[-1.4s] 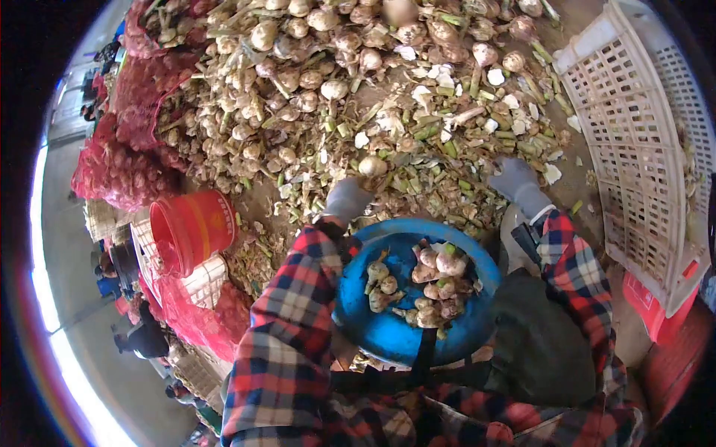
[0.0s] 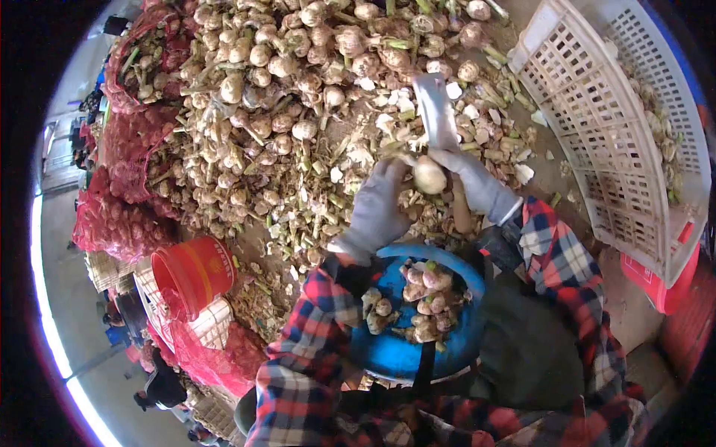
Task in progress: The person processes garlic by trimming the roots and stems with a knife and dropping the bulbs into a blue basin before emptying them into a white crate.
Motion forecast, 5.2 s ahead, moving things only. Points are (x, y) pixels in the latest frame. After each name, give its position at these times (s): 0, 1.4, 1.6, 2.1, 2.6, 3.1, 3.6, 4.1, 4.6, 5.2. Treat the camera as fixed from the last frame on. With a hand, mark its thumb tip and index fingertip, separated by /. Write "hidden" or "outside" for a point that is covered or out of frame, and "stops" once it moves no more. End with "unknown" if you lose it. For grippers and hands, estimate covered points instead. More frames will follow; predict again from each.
wide-bladed knife: (437, 117) (436, 129) (463, 145) (399, 182) (417, 174) (490, 125) (486, 132) (477, 128) (404, 182) (474, 136)
small white garlic bulb: (428, 174) (387, 272) stops
brownish garlic bulb: hidden (389, 157) (405, 185) (396, 157) (400, 161) (443, 293) (463, 305) stops
brownish garlic bulb: hidden hidden hidden hidden hidden hidden (396, 114) (402, 160) (412, 156) (414, 208)
left hand: (410, 199)/(397, 157) (402, 139)/(398, 137) (420, 154)/(418, 151) (396, 158)/(411, 154) (418, 169)/(420, 160) (420, 209)/(437, 193) (392, 105)/(403, 104) (415, 153)/(414, 142) (412, 160)/(415, 155) (438, 208)/(447, 194)
right hand: (440, 158)/(435, 167) (467, 155)/(472, 144) (480, 163)/(480, 154) (449, 188)/(446, 169) (458, 176)/(455, 161) (500, 149)/(509, 142) (496, 158)/(499, 151) (495, 166)/(495, 157) (450, 187)/(449, 168) (500, 163)/(503, 155)

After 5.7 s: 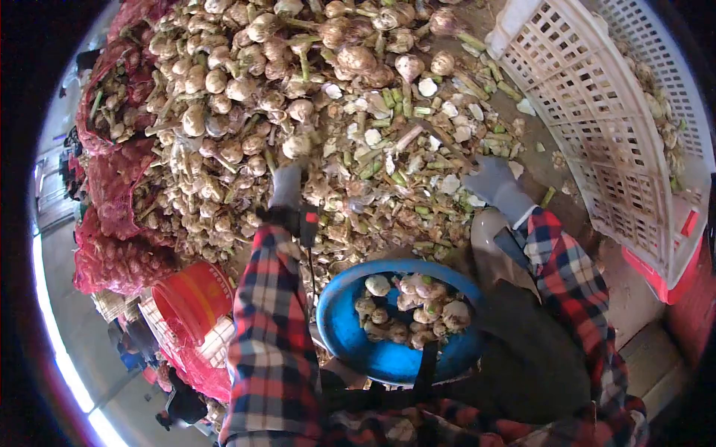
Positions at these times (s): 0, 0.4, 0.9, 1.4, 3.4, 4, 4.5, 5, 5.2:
wide-bladed knife: (445, 142) (426, 173) (372, 194) (479, 133) hidden hidden (445, 107) (372, 179) (343, 208)
white garlic bulb: (296, 146) (397, 171) (376, 171) (378, 202) hidden hidden hidden hidden hidden
left hand: (303, 169)/(307, 165) (398, 198)/(405, 187) (384, 199)/(388, 185) (411, 207)/(405, 182) (208, 238)/(207, 227) (229, 198)/(234, 197) (248, 166)/(242, 167) (365, 193)/(361, 180) (363, 206)/(364, 192)
right hand: (463, 176)/(473, 163) (443, 192)/(447, 174) (427, 202)/(422, 181) (480, 182)/(489, 175) (565, 249)/(572, 231) (703, 195)/(706, 186) (471, 155)/(483, 135) (407, 201)/(412, 183) (388, 212)/(390, 193)

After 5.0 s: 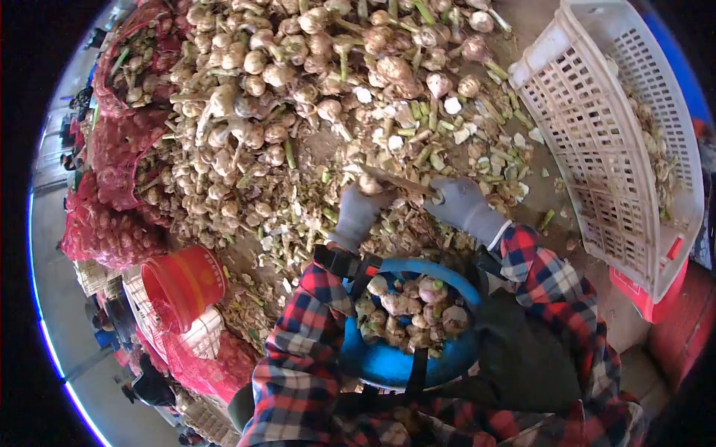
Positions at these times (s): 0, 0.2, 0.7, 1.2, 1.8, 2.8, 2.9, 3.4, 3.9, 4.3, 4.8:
wide-bladed knife: (397, 182) (373, 204) (469, 165) (417, 153) (427, 165) (463, 186) (416, 202) (397, 213) (469, 173) (449, 147) (402, 184)
garlic bulb: (370, 184) (369, 186) (389, 215) (428, 205) hidden hidden hidden hidden hidden hidden hidden
garlic bulb: hidden hidden (328, 202) (328, 202) (317, 191) (385, 196) (388, 196) (396, 198) hidden hidden hidden
pale garlic bulb: (329, 110) (329, 110) (329, 110) (329, 110) (329, 110) (329, 110) (329, 110) (329, 110) (329, 110) (395, 137) (400, 172)
left hand: (391, 193)/(386, 182) (377, 209)/(380, 195) (410, 222)/(406, 211) (427, 204)/(429, 189) (330, 192)/(311, 200) (369, 187)/(382, 184) (387, 197)/(402, 195) (411, 218)/(404, 204) (348, 136)/(333, 145) (388, 170)/(395, 167) (413, 202)/(418, 192)
right hand: (428, 206)/(432, 190) (415, 213)/(418, 195) (462, 190)/(466, 177) (434, 191)/(434, 180) (458, 202)/(464, 183) (474, 199)/(476, 185) (451, 214)/(450, 199) (442, 219)/(437, 201) (476, 183)/(487, 177) (463, 182)/(472, 175) (440, 201)/(442, 188)

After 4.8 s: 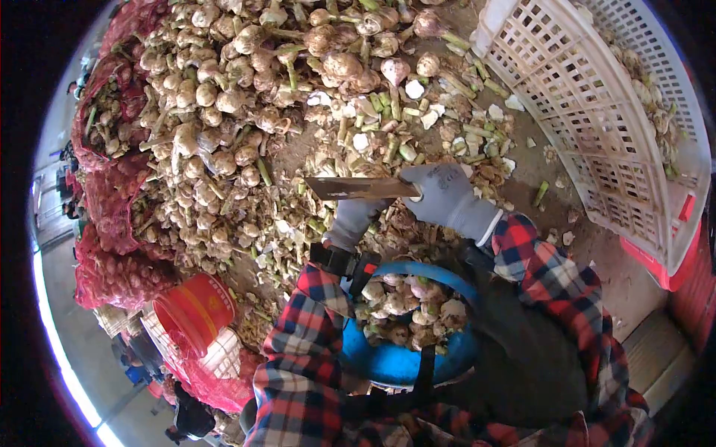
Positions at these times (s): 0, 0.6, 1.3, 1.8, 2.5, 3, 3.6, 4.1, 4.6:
wide-bladed knife: (362, 188) (380, 191) (435, 110) (452, 133) (405, 152) (468, 154) (394, 205) (468, 146) (463, 154)
pale garlic bulb: (365, 172) (380, 186) (427, 183) hidden hidden hidden hidden hidden hidden
large brownish garlic bulb: (341, 67) (341, 67) (341, 67) (341, 67) (414, 180) (414, 213) (396, 177) (404, 208) hidden
left hand: (385, 201)/(390, 189) (404, 219)/(409, 208) (403, 184)/(413, 175) (412, 187)/(398, 139) (424, 201)/(422, 164) (425, 190)/(425, 176) (420, 192)/(411, 170) (430, 210)/(426, 192) (336, 110)/(310, 104)
right hand: (407, 198)/(408, 183) (427, 195)/(423, 180) (431, 171)/(428, 162) (478, 169)/(482, 161) (449, 168)/(452, 152) (483, 172)/(484, 159) (445, 210)/(439, 185) (498, 166)/(500, 158) (483, 173)/(489, 162)

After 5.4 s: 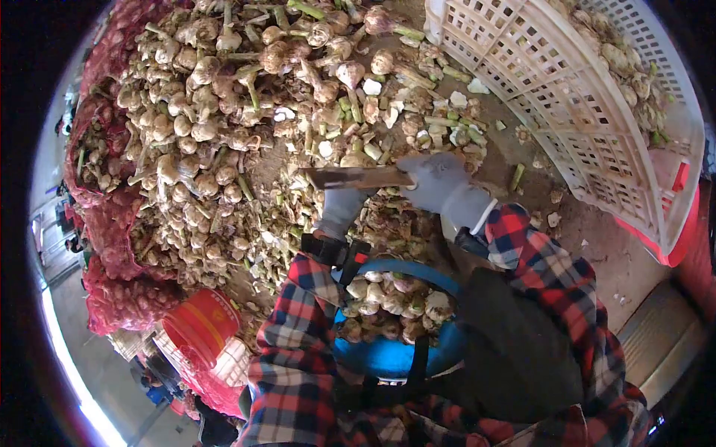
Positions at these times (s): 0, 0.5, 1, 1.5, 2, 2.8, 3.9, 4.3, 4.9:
wide-bladed knife: (358, 178) (444, 144) (415, 158) (439, 91) (438, 141) (410, 158) (350, 167) (387, 181) (366, 196)
pale garlic bulb: (354, 164) (360, 179) (374, 192) (414, 167) (375, 195) (366, 197) hidden hidden hidden
garlic bulb: hidden hidden hidden hidden hidden hidden (367, 209) (336, 187) (358, 183)
left hand: (372, 185)/(368, 170) (388, 203)/(375, 182) (397, 210)/(392, 194) (392, 193)/(378, 166) (380, 188)/(376, 171) (360, 193)/(378, 187) (365, 206)/(363, 195) (369, 199)/(347, 173) (379, 206)/(372, 187)
right hand: (406, 190)/(403, 172) (457, 168)/(459, 150) (442, 179)/(442, 165) (418, 149)/(415, 142) (459, 166)/(460, 156) (446, 180)/(447, 165) (401, 177)/(395, 160) (433, 189)/(428, 173) (409, 200)/(401, 181)

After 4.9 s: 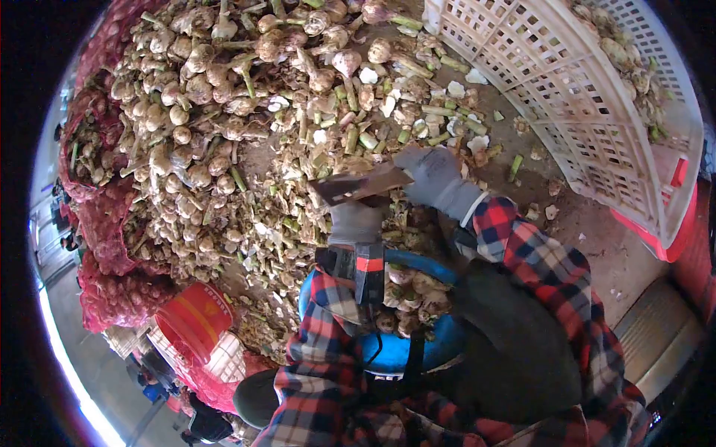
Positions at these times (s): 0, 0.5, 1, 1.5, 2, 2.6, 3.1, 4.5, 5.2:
wide-bladed knife: (361, 184) (437, 136) (444, 129) (445, 127) (354, 187) (370, 181) (459, 120) (356, 163) (449, 138)
garlic bulb: (354, 172) (391, 292) hidden hidden hidden hidden hidden hidden hidden
brownish garlic bulb: (322, 80) (322, 80) (304, 69) (348, 165) (358, 162) (366, 167) (321, 193) hidden hidden
tan garlic bulb: (379, 51) (379, 51) (379, 51) (379, 51) (379, 51) (379, 51) (379, 51) (358, 138) hidden
left hand: (375, 196)/(368, 176) (382, 228)/(393, 209) (314, 84)/(313, 81) (356, 159)/(361, 149) (352, 152)/(359, 142) (390, 183)/(381, 174) (354, 174)/(363, 170) (357, 139)/(365, 128) (397, 148)/(407, 127)
right hand: (405, 189)/(398, 170) (449, 140)/(453, 132) (454, 145)/(460, 132) (456, 155)/(460, 147) (402, 189)/(402, 168) (418, 185)/(410, 163) (467, 135)/(473, 128) (411, 170)/(408, 146) (459, 147)/(468, 133)

